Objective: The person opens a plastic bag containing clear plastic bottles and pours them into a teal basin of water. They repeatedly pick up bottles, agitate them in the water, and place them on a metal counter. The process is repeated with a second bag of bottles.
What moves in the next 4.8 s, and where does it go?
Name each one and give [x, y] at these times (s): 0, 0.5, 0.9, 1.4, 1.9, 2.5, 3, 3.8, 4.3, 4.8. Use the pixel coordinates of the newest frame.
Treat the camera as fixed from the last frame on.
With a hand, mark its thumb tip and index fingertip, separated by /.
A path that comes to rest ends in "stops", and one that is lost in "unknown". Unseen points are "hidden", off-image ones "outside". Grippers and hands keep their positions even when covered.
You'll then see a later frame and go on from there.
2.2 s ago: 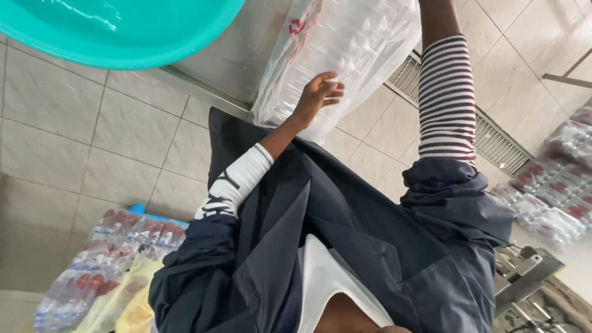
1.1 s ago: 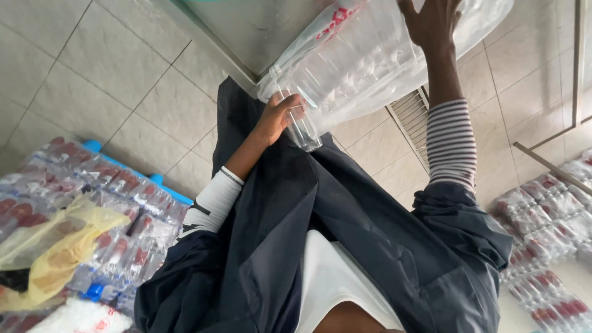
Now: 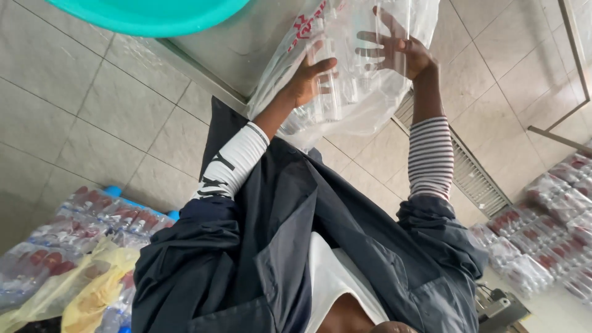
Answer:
bunch of clear plastic bottles: [347, 69] outside outside outside outside outside outside outside outside outside
left hand: [334, 62]/[324, 43] [229, 17]/outside outside outside outside outside outside outside outside outside
right hand: [399, 47]/[377, 11] [300, 61]/outside outside outside outside outside outside outside outside outside

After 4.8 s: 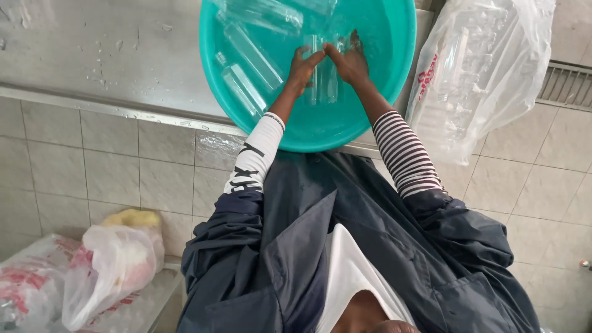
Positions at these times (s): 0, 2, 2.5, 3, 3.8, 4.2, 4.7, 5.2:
bunch of clear plastic bottles: [324, 72] hidden [347, 72] [365, 80] [246, 64] [112, 65] outside hidden

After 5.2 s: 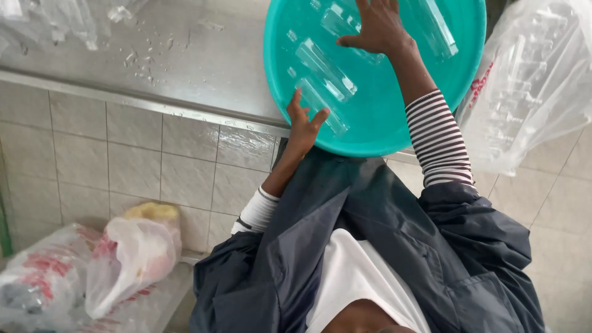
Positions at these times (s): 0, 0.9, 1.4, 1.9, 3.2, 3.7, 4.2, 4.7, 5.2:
bunch of clear plastic bottles: [331, 67] [364, 58] [372, 62] [370, 63] [391, 85] [429, 83] [400, 73] [356, 54] [216, 95]
left hand: [325, 109]/[299, 90] [345, 43]/[324, 34] [358, 52]/[336, 45] [355, 53]/[335, 46] [371, 85]/[346, 27] [370, 65]/[403, 45] [350, 68]/[390, 49] [324, 48]/[354, 35] [199, 99]/[214, 86]
right hand: [333, 42]/outside [360, 48]/[371, 31] [373, 47]/[395, 30] [369, 51]/[365, 48] [386, 69]/[410, 21] [402, 45]/[423, 23] [377, 29]/[435, 47] [341, 9]/[391, 35] [195, 76]/[216, 58]

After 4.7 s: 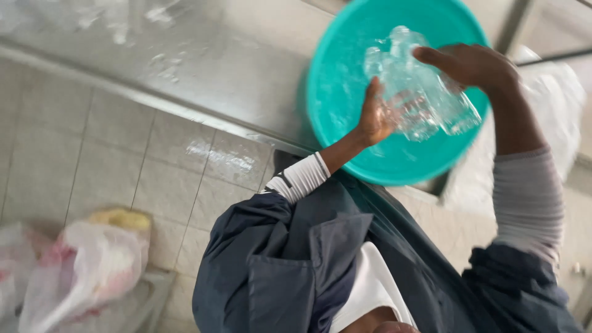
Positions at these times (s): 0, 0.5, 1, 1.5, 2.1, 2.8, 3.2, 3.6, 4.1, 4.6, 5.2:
bunch of clear plastic bottles: [421, 88] [254, 103] [189, 2] [223, 36] [223, 36] hidden hidden hidden hidden hidden hidden
clear plastic bottle: [446, 86] [446, 86] [446, 86] [446, 86] [404, 75] [429, 80] [399, 90] [443, 85] outside hidden hidden
left hand: [375, 79]/[402, 73] [232, 104]/[246, 95] [161, 2]/outside [396, 105]/[405, 96] [376, 124]/[377, 113] [358, 132]/[364, 127] [386, 123]/[382, 87] [410, 100]/[424, 62] [241, 33]/[218, 40] [230, 3]/[241, 2] [475, 191]/[477, 179]
right hand: [413, 50]/[444, 79] [239, 82]/[254, 69] [304, 53]/[293, 37] [411, 95]/[438, 84] [387, 93]/[408, 74] [400, 98]/[421, 77] [400, 106]/[392, 106] [412, 116]/[386, 106] [395, 133]/[402, 124] [396, 147]/[388, 122] [497, 171]/[500, 165]

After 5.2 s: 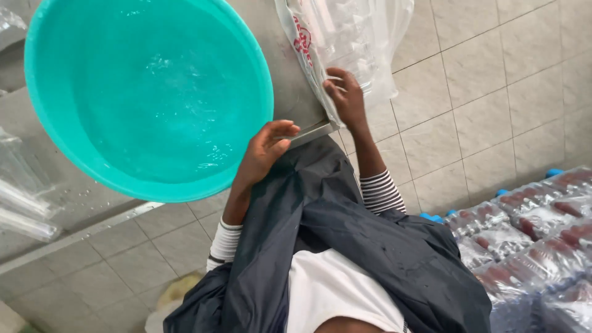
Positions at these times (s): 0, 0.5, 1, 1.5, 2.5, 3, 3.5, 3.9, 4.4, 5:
translucent plastic bag with red print: [347, 46] [345, 59] [352, 42] [347, 9] stops
bunch of clear plastic bottles: hidden hidden [348, 57] [347, 55] [356, 49] [368, 40] [363, 67] [375, 65] [319, 93] [169, 92]
left hand: [285, 142]/[287, 121] [310, 45]/[340, 16] outside [334, 33]/[334, 9] [343, 17]/outside [365, 21]/outside [354, 94]/[338, 32] [366, 92]/[349, 28] [328, 155]/[275, 102] [168, 123]/[127, 97]
right hand: [323, 79]/[326, 66] [359, 90]/[360, 89] [361, 91]/[369, 90] [358, 82]/[372, 90] [357, 80]/[381, 82] [394, 46]/[393, 39] [397, 76]/[376, 57] [417, 59]/[382, 39] [362, 63]/[312, 52] [191, 61]/[182, 71]

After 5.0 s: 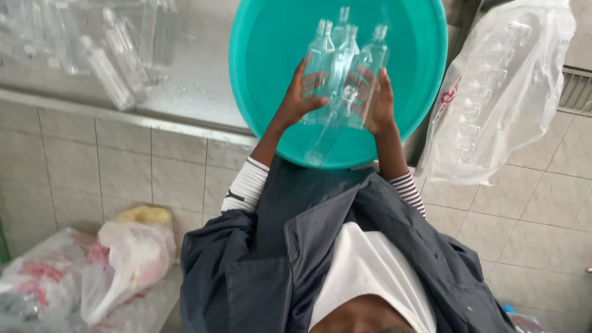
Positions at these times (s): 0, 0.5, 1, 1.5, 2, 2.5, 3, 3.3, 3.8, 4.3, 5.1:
bunch of clear plastic bottles: [344, 79] [343, 105] [346, 106] [351, 57] [346, 33] [327, 26] [344, 62] [352, 75] [291, 66] [337, 71] [334, 79]
left hand: [328, 102]/[306, 58] [322, 150]/[314, 87] [324, 157]/[324, 90] [338, 63]/[328, 24] [358, 40]/outside [318, 24]/outside [343, 71]/[311, 16] [342, 78]/[326, 30] [277, 62]/[254, 30] [331, 61]/[314, 36] [323, 78]/[313, 49]
right hand: [385, 72]/[360, 69] [365, 111]/[357, 94] [378, 112]/[368, 101] [398, 51]/[368, 45] [366, 42]/[385, 39] [346, 25]/[373, 13] [363, 62]/[391, 42] [377, 74]/[384, 51] [322, 50]/[310, 31] [351, 60]/[373, 39] [346, 72]/[369, 41]

